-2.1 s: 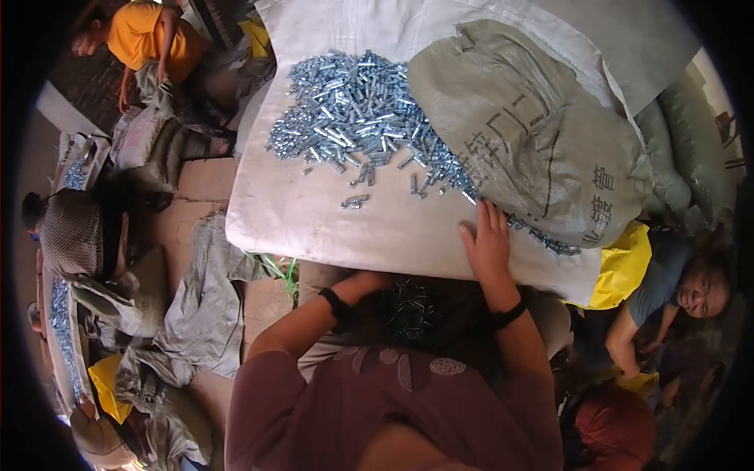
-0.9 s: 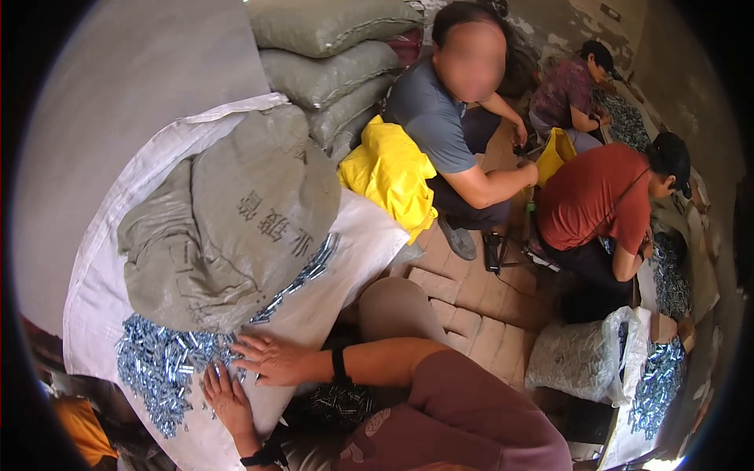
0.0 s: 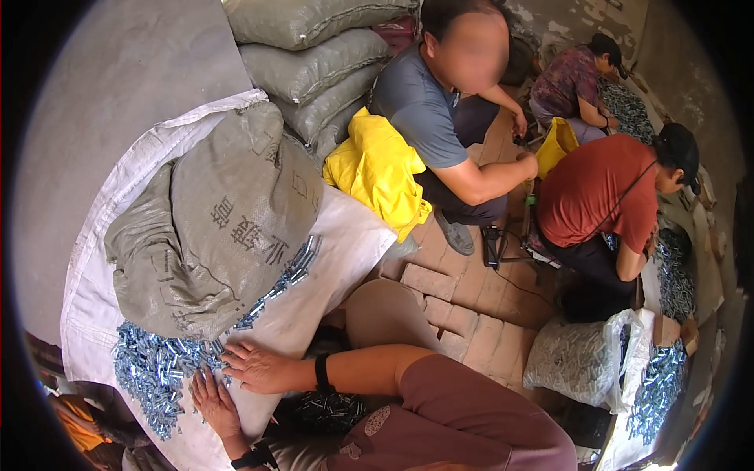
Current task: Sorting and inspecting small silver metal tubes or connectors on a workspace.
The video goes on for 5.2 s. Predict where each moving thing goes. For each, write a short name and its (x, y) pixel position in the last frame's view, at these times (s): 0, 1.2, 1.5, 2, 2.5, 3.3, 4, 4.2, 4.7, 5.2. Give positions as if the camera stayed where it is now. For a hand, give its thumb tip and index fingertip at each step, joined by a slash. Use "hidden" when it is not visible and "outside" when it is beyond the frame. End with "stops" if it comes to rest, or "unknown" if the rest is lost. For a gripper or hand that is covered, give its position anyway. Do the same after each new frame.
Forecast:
left hand: (219, 385)/(204, 370) (218, 385)/(204, 371) (218, 384)/(204, 370) (218, 383)/(204, 371) (203, 390)/(198, 384) (200, 393)/(196, 386) (204, 394)/(200, 389) stops
right hand: (244, 388)/(226, 369) (243, 387)/(226, 368) (243, 386)/(226, 367) (243, 387)/(222, 367) outside outside outside outside outside outside

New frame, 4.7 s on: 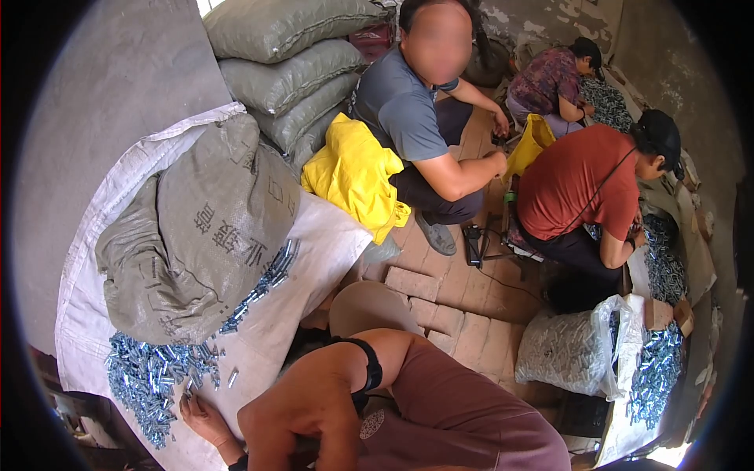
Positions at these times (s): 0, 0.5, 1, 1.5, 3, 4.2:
right hand: outside outside outside outside outside (230, 412)/(237, 412)

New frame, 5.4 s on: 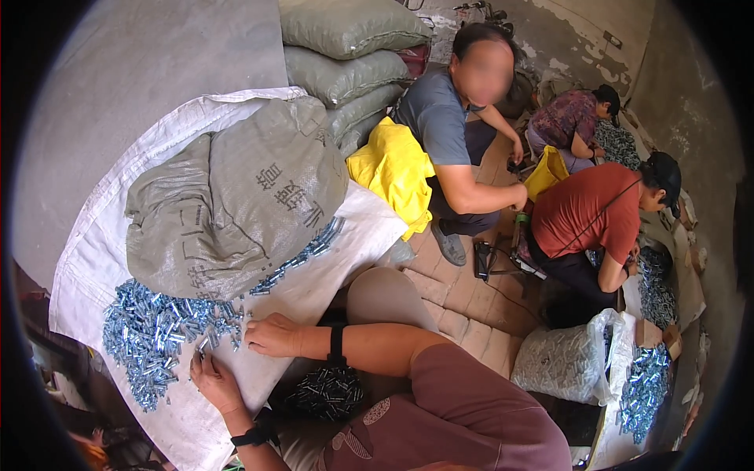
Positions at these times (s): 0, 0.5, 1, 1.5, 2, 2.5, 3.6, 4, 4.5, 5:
left hand: (211, 362)/(207, 355) (211, 363)/(206, 355) (213, 360)/(209, 353) (217, 357)/(208, 348) (193, 298)/(177, 289) (199, 307)/(187, 299) (183, 321)/(174, 316) (192, 338)/(183, 326) (209, 402)/(205, 397) (195, 411)/(185, 402)
right hand: (253, 349)/(255, 343) (254, 352)/(253, 344) (258, 349)/(257, 342) (260, 339)/(256, 334) (252, 348)/(252, 344) (250, 350)/(253, 346) (260, 340)/(259, 336) (261, 337)/(257, 334) (262, 330)/(252, 324) (268, 327)/(263, 322)

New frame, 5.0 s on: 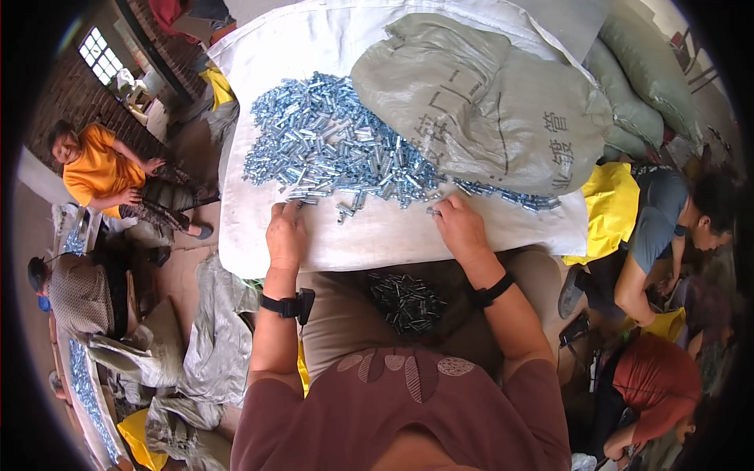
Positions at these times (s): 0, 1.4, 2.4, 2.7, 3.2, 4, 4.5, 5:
left hand: (297, 215)/(296, 201) (359, 222)/(361, 216) (408, 205)/(407, 196) (388, 194)/(385, 186) (424, 228)/(420, 222) (431, 236)/(432, 231) (430, 240)/(430, 234) (427, 241)/(428, 236)
right hand: (437, 216)/(438, 208) (450, 209)/(444, 213) (446, 202)/(448, 197) (448, 199)/(451, 194) (444, 203)/(440, 211) (445, 212)/(449, 229) (441, 220)/(451, 234) (438, 223)/(448, 237)

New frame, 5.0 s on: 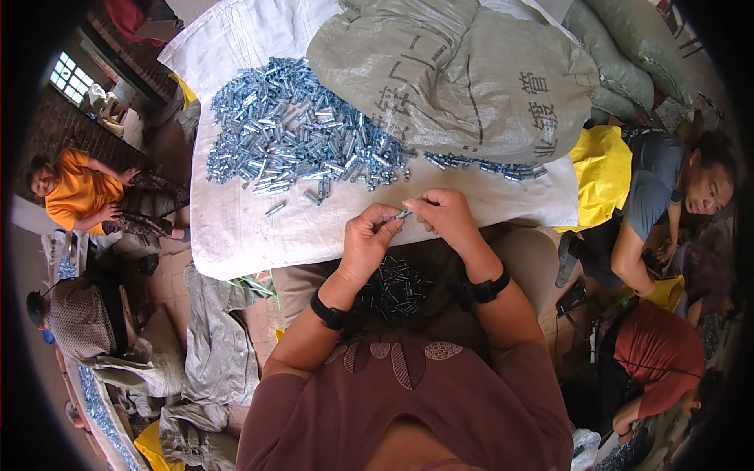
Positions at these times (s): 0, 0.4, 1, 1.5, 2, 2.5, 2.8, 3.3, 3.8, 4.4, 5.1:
silver sleeved bolt: hidden hidden hidden (396, 191) (407, 198) (391, 208) hidden hidden hidden hidden hidden
silver sleeved bolt: hidden hidden hidden hidden hidden hidden hidden (394, 159) (397, 194) (390, 199) (391, 238)
left hand: (398, 223)/(398, 219) (398, 221)/(396, 218) (376, 165)/(378, 160) (395, 199)/(393, 191) (403, 207)/(404, 202) (396, 214)/(397, 212) (402, 169)/(401, 165) (396, 168)/(392, 166) (397, 199)/(400, 190) (394, 201)/(397, 197) (379, 207)/(376, 206)
right hand: (407, 204)/(420, 217) (401, 206)/(415, 214) (406, 183)/(416, 177) (422, 180)/(416, 177) (420, 186)/(417, 193) (404, 198)/(408, 199) (409, 178)/(412, 169) (411, 173)/(415, 169) (412, 184)/(406, 190) (406, 199)/(406, 195) (405, 183)/(408, 178)

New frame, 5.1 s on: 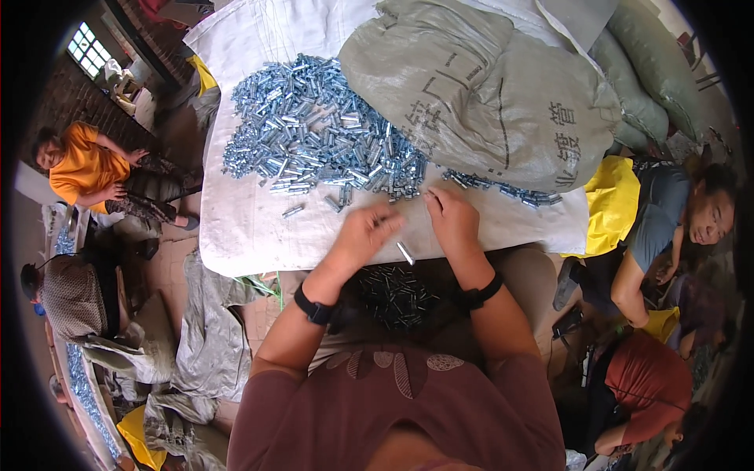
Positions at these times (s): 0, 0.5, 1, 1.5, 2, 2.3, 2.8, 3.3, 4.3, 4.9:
silver sleeved bolt: hidden (361, 173) (412, 207) (413, 212) (407, 238) hidden hidden hidden hidden hidden
silver sleeved bolt: hidden hidden hidden hidden hidden hidden hidden (373, 193) (408, 216) (402, 225)
left hand: (397, 220)/(393, 218) (376, 175)/(373, 169) (408, 216)/(411, 208) (407, 219)/(412, 214) (402, 231)/(405, 232) (373, 186)/(371, 185) (368, 187)/(370, 186) (378, 200)/(375, 192) (405, 224)/(408, 218) (404, 230)/(406, 228)
right hand: (423, 198)/(427, 193) (417, 193)/(421, 192) (427, 198)/(419, 200) (424, 202)/(426, 215) (418, 212)/(419, 209) (413, 197)/(413, 185) (413, 193)/(415, 186) (417, 192)/(417, 189) (419, 202)/(418, 212) (409, 217)/(419, 225)

